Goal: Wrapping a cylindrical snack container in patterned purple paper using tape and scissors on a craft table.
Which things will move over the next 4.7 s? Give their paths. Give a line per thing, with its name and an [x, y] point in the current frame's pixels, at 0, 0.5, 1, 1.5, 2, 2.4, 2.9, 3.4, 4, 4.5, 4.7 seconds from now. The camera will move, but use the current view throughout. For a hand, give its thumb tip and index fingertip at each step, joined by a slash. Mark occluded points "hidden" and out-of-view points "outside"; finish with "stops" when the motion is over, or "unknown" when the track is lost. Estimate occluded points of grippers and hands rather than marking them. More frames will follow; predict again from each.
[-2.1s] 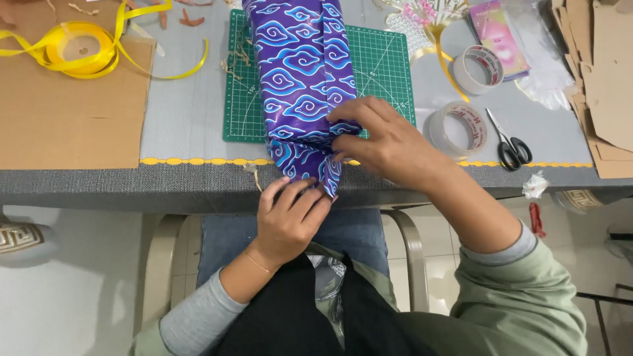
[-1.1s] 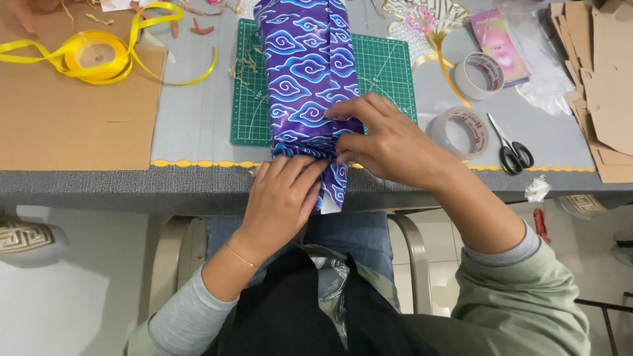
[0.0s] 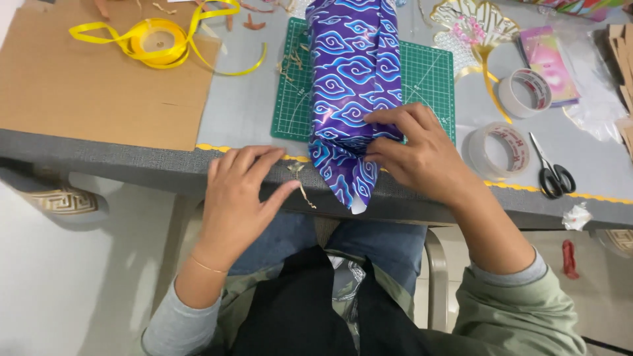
container wrapped in purple patterned paper: [354, 84] [363, 82] [363, 82] [363, 82] [363, 77] [355, 78] [354, 74] stops
small tan paper shred: [301, 185] [355, 215] [533, 222] [553, 202] [577, 178] [594, 183] [580, 205] hidden hidden hidden hidden
left hand: [297, 183]/[282, 155] [332, 215]/[326, 211] [336, 214]/[335, 196] [309, 186]/[329, 178] [373, 168]/[366, 157] [383, 152]/[376, 153] [363, 139]/[365, 146] [352, 120]/[370, 131] [364, 141]/[361, 147] [355, 146]/[358, 152] [350, 145]/[359, 151]
right hand: [364, 152]/[373, 152] [360, 222]/[361, 198] [527, 207]/[533, 211] [589, 215]/[589, 201] [569, 184]/[559, 178] [588, 188]/[594, 186] [587, 218]/[580, 211] [563, 187]/[569, 180] [340, 187]/[342, 191] [361, 215]/[355, 206] [335, 210]/[351, 172]

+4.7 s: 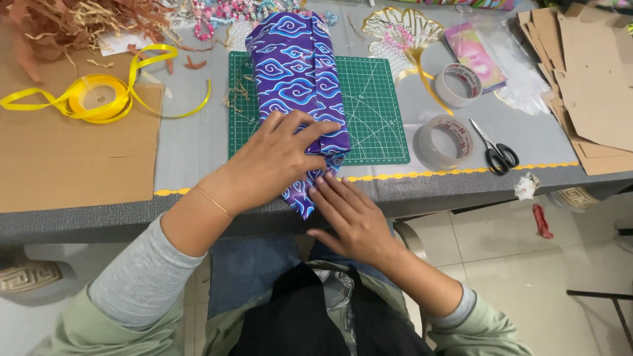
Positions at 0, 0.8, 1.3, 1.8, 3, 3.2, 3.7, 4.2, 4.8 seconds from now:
larger clear tape roll: [443, 142] [443, 142] [443, 142] [443, 142] [443, 142] [443, 142] [443, 142] [443, 142] [436, 186]
left hand: [306, 166]/[315, 170] [303, 168]/[321, 132] [305, 188]/[314, 159] [310, 179]/[316, 151] [303, 165]/[308, 162] [306, 162]/[308, 161] [306, 159]/[306, 161] [322, 178]/[324, 157] [370, 226]/[379, 198]
right hand: [305, 231]/[311, 191] [315, 185]/[310, 182] [316, 170]/[318, 170] [310, 162]/[311, 157] [313, 162]/[315, 152] [314, 162]/[312, 153] [316, 157]/[312, 152] [439, 160]/[448, 146] [470, 211]/[463, 199]

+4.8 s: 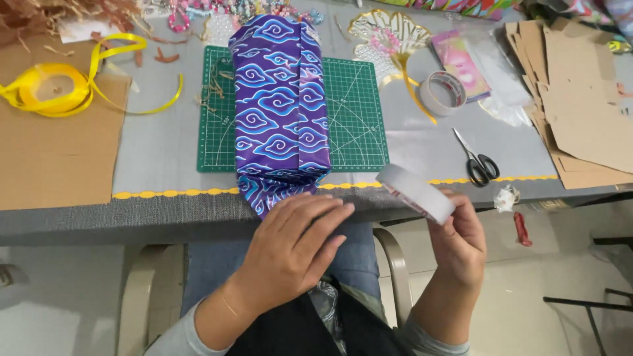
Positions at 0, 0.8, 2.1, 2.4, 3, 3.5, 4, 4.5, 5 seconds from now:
larger clear tape roll: [415, 194] [375, 238] [360, 226] [377, 233] [371, 231] [373, 232] stops
left hand: [342, 236]/[351, 208] [378, 284]/[377, 246] [382, 273]/[382, 254] [381, 283]/[380, 253] [390, 278]/[390, 259] [394, 281]/[394, 262] stops
right hand: [447, 222]/[441, 209] [413, 238]/[406, 209] [391, 263]/[400, 263] [396, 268]/[410, 264] [399, 267]/[409, 268] [405, 272]/[413, 269] [405, 269]/[413, 269] stops

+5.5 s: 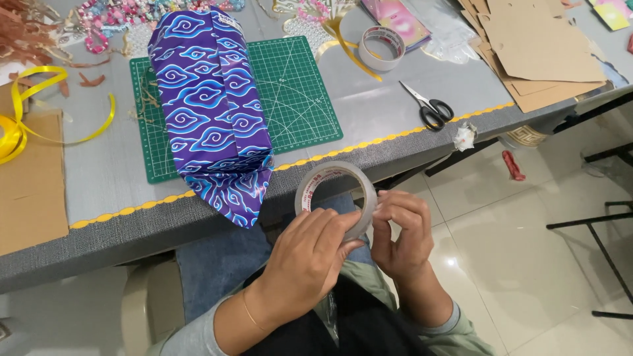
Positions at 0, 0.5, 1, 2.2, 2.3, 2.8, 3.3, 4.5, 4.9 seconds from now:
larger clear tape roll: [335, 201] [332, 202] [332, 201] [337, 199] [337, 198] [342, 188] [356, 191] [351, 177] [353, 180]
black-handled scissors: [428, 107] [428, 107] [428, 107] [428, 107] [428, 107] [428, 107] [428, 107] [399, 183] [402, 183]
left hand: [363, 240]/[357, 218] [359, 233]/[357, 215] [358, 233]/[358, 211] [367, 232]/[358, 206] [368, 228]/[355, 203] [374, 216]/[378, 175] [378, 212]/[380, 176] [371, 199]/[366, 162] [376, 201]/[371, 165]
right hand: [382, 211]/[381, 215] [371, 213]/[376, 214] [373, 208]/[374, 209] [383, 200]/[381, 206] [383, 195]/[381, 203] [380, 182]/[380, 186] [393, 168]/[396, 162] [408, 207]/[412, 172] [407, 202]/[409, 174]

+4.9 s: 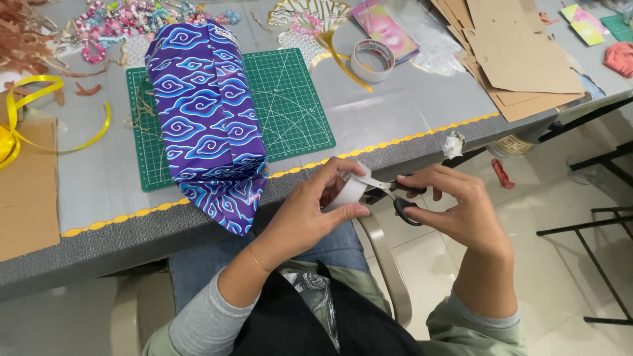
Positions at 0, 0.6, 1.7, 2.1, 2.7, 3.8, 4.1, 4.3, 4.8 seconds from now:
larger clear tape roll: [346, 188] [345, 190] [342, 203] [363, 136] [368, 141] stops
black-handled scissors: [394, 191] [393, 194] [388, 130] stops
left hand: [368, 209]/[363, 174] [367, 212]/[362, 161] [333, 219]/[300, 147] [307, 225]/[310, 167] [313, 233]/[301, 166] [221, 218]/[196, 167] [218, 186]/[206, 170] [216, 182]/[207, 174] [218, 177]/[203, 176]
right hand: [399, 209]/[400, 182] [402, 212]/[400, 185] [368, 200]/[368, 175] [378, 143]/[381, 125] [342, 178]/[339, 178] [246, 191]/[242, 187] [231, 182]/[237, 168] [230, 179]/[235, 166] [232, 168]/[237, 147]

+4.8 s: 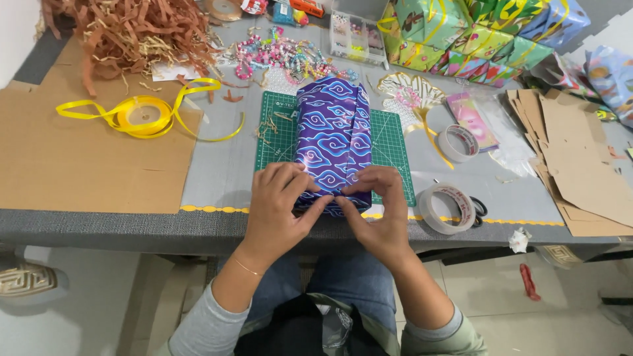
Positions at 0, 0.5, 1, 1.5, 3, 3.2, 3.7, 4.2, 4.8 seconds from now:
container wrapped in purple patterned paper: [334, 141] [333, 144] [333, 143] [336, 143] [338, 168] [333, 166] [310, 152] [326, 168] [342, 173]
left hand: [328, 200]/[317, 195] [329, 201]/[317, 197] [329, 200]/[317, 197] [331, 203]/[318, 193] [289, 147]/[270, 106] [309, 221]/[288, 151] [252, 181]/[245, 144] [288, 199]/[284, 160] [314, 214]/[289, 166]
right hand: [344, 197]/[363, 182] [344, 195]/[343, 190] [341, 193]/[340, 186] [341, 192]/[338, 161] [401, 224]/[416, 204] [408, 194]/[432, 164] [398, 219]/[415, 194] [363, 222]/[369, 194] [362, 242]/[383, 197]

